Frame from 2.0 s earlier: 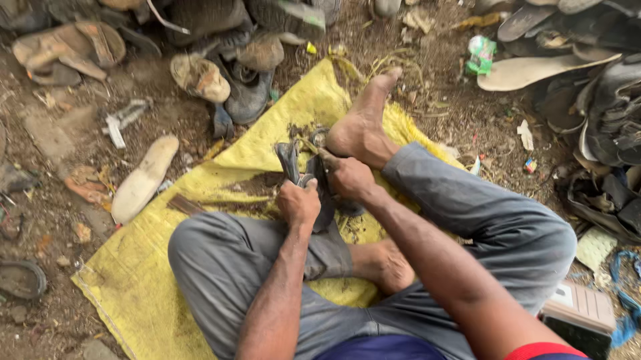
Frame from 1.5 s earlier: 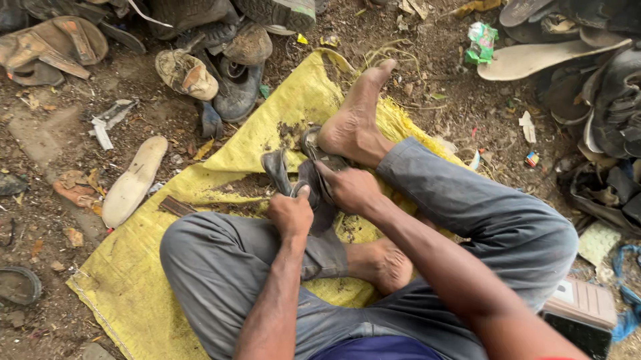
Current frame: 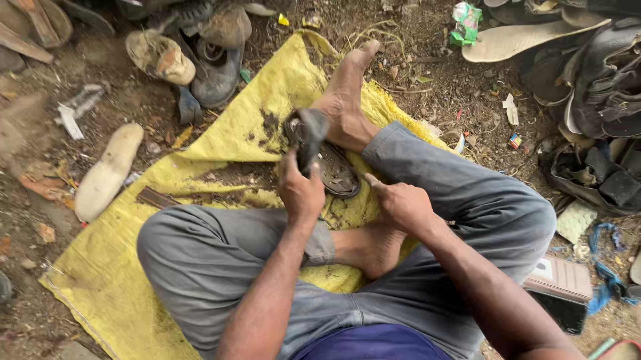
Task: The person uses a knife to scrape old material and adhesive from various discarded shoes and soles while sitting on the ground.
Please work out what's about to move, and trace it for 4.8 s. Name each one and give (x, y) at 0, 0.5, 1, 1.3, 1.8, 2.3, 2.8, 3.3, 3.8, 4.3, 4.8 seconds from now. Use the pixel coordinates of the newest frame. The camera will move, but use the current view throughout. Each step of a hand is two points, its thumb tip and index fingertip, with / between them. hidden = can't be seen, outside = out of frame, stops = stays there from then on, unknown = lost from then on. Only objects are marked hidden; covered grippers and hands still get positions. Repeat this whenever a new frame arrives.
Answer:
knife with teal handle: (372, 182) (357, 186) (359, 189) (378, 190) (369, 178) (373, 192) (356, 173) (344, 180) (338, 184) (328, 180) (350, 186)
black shoe upper: (309, 138) (317, 146) (330, 158) (328, 160) (293, 158) hidden hidden hidden hidden hidden hidden
brown sandal sole: outside outside outside outside outside outside outside outside outside (277, 35) (277, 139)
brown sandal straps: hidden hidden hidden hidden hidden hidden hidden hidden hidden (283, 20) (278, 85)
left hand: (315, 165)/(294, 151) (332, 174)/(313, 148) (350, 197)/(325, 151) (349, 195)/(322, 155) (303, 171)/(299, 168) (581, 102)/(592, 10) (315, 158)/(296, 165) (264, 166)/(257, 167) outside (249, 58)/(266, 66) (303, 149)/(281, 114)
right hand: (387, 196)/(367, 172) (366, 195)/(355, 181) (372, 194)/(357, 180) (384, 200)/(374, 181) (380, 190)/(367, 171) (368, 195)/(355, 184) (365, 188)/(355, 170) (355, 196)/(347, 175) (335, 176)/(347, 141) (300, 124)/(335, 76) (353, 200)/(355, 180)

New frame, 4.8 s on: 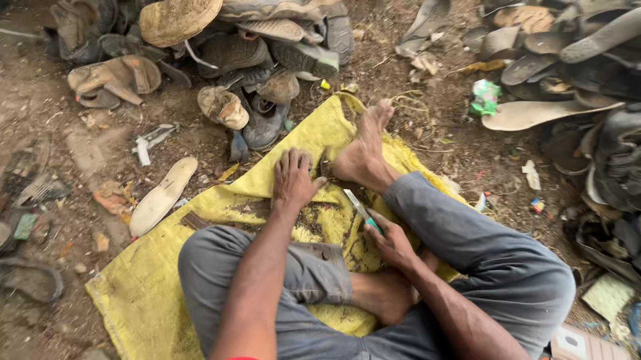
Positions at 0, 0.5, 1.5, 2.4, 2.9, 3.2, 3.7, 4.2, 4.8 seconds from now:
knife with teal handle: (364, 213) (333, 192) (324, 185) (324, 209) (319, 205) (317, 209) (309, 202) (316, 206) (313, 214)
brown sandal sole: (301, 172) (301, 176) (304, 188) (297, 197) (298, 194) (297, 196) (296, 199) (301, 186) (297, 186)
brown sandal straps: (304, 128) (298, 171) (301, 173) (299, 178) (300, 179) (298, 181) (294, 180) (295, 173) (288, 174)
left hand: (322, 180)/(305, 151) (305, 178)/(302, 177) (305, 181)/(305, 181) (289, 161)/(291, 157) (296, 161)/(293, 159) (293, 157)/(291, 158) (291, 158)/(290, 157) (299, 177)/(289, 184) (282, 175)/(281, 179)
right hand: (366, 225)/(368, 208) (334, 199)/(333, 181) (328, 191)/(324, 180) (330, 217)/(328, 204) (325, 214)/(322, 203) (323, 219)/(322, 205) (311, 211)/(307, 196) (321, 219)/(319, 204) (318, 229)/(314, 209)

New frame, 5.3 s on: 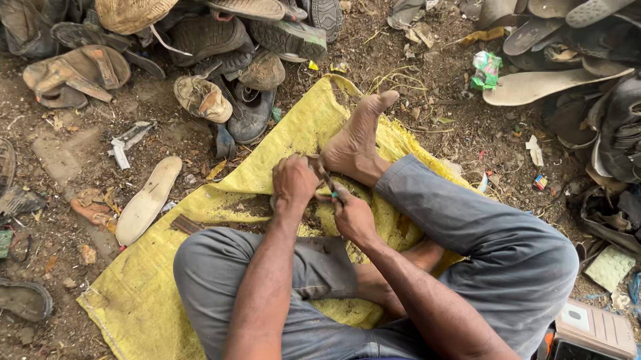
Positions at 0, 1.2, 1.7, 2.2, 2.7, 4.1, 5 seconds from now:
knife with teal handle: (332, 189) (318, 191) (308, 187) (294, 178) (317, 194) (309, 183) (297, 178)
brown sandal straps: (312, 166) (290, 167) (288, 161) (281, 160) (286, 165) (290, 154) (287, 155)
left hand: (307, 167)/(304, 175) (279, 162)/(285, 156) (281, 159)/(276, 157) (272, 159)/(272, 154) (277, 154)/(277, 158) (292, 174)/(288, 178) (284, 173)/(281, 178)
right hand: (335, 199)/(333, 183) (324, 200)/(319, 190) (314, 196)/(311, 183) (298, 182)/(295, 181) (323, 202)/(321, 187) (312, 189)/(307, 175) (301, 195)/(304, 190)

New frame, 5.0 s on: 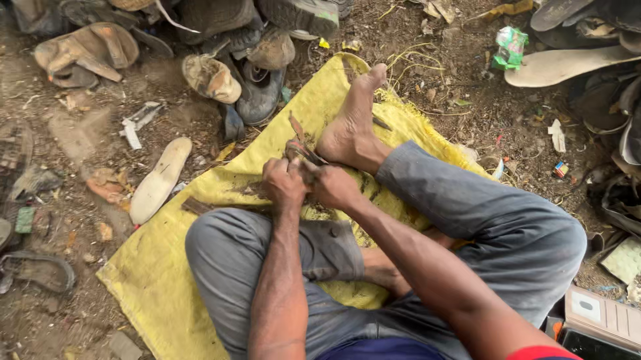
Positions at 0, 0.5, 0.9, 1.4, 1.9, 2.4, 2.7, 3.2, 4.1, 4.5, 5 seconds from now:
knife with teal handle: (306, 166) (347, 182) (348, 190) (340, 195) (336, 193) (333, 199) (333, 196) (350, 189) (484, 149) (419, 155) (389, 154)
brown sandal sole: (311, 163) (316, 177) (326, 174) (324, 173) (321, 171) (320, 171) (323, 166) (336, 144) (308, 167) (318, 169) hidden
brown sandal straps: (297, 142) (276, 161) (285, 162) (280, 164) (277, 164) (278, 167) (261, 156) hidden hidden hidden hidden
left hand: (294, 160)/(291, 165) (287, 167)/(245, 164) (327, 181)/(323, 177) (317, 174)/(317, 174) (321, 173)/(317, 176) (312, 169)/(309, 170) (227, 158)/(237, 155) (348, 104)/(338, 107) (337, 162)/(334, 156) (317, 173)/(305, 181) (160, 168)/(143, 174)
right hand: (311, 182)/(313, 178) (357, 199)/(351, 183) (355, 203)/(353, 191) (345, 207)/(342, 201) (340, 204)/(335, 201) (341, 217)/(334, 196) (343, 211)/(340, 202) (357, 204)/(355, 186) (475, 172)/(496, 144) (416, 172)/(422, 147) (388, 173)/(394, 150)

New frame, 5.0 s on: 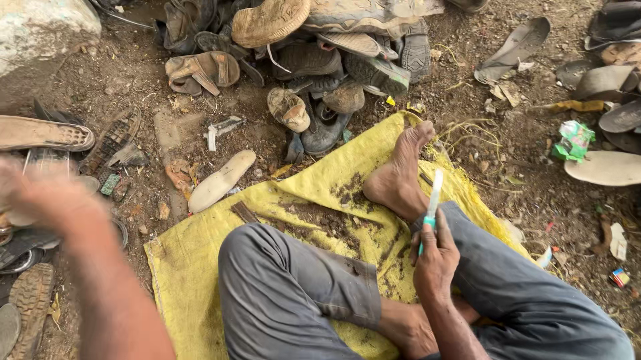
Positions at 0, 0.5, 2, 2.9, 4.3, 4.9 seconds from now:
knife with teal handle: (432, 210) (404, 203) (360, 223) (372, 244) (357, 231) (355, 239)
small beige shoe: (288, 109) (293, 103) (348, 190) (357, 192) (357, 189) (360, 196)
left hand: (236, 171)/(223, 172) (311, 119)/(296, 114) (344, 195)/(343, 195) (353, 202)/(352, 206) (354, 199)/(353, 191) (358, 202)/(359, 196)
right hand: (426, 227)/(437, 208) (403, 221)/(408, 202) (360, 236)/(362, 213) (374, 257)/(374, 238) (359, 235)/(361, 222) (356, 242)/(358, 232)

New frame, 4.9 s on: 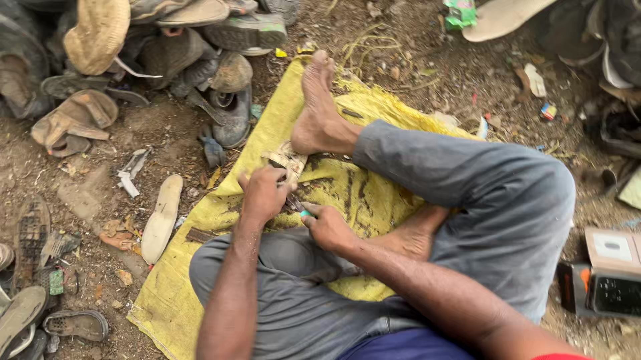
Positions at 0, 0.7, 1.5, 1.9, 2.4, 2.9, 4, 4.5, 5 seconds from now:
knife with teal handle: (301, 209) (359, 196) (349, 207) (338, 199) (358, 201) (358, 195) (320, 209) (327, 184) (331, 220)
small beige shoe: (285, 167) (325, 170) (329, 173) (332, 167) (341, 163) (320, 165) (298, 174) stops
left hand: (285, 175)/(284, 168) (343, 165)/(341, 172) (339, 153)/(334, 169) (317, 142)/(325, 144) (340, 182)/(333, 179) (344, 179)/(337, 173) (294, 158)/(297, 164) (288, 153)/(295, 161) (272, 149)/(279, 152)
right hand: (304, 212)/(302, 201) (361, 201)/(367, 205) (350, 217)/(356, 223) (337, 209)/(340, 208) (356, 209)/(357, 214) (360, 200)/(364, 199) (322, 219)/(331, 231) (324, 189)/(338, 201) (329, 227)/(341, 238)

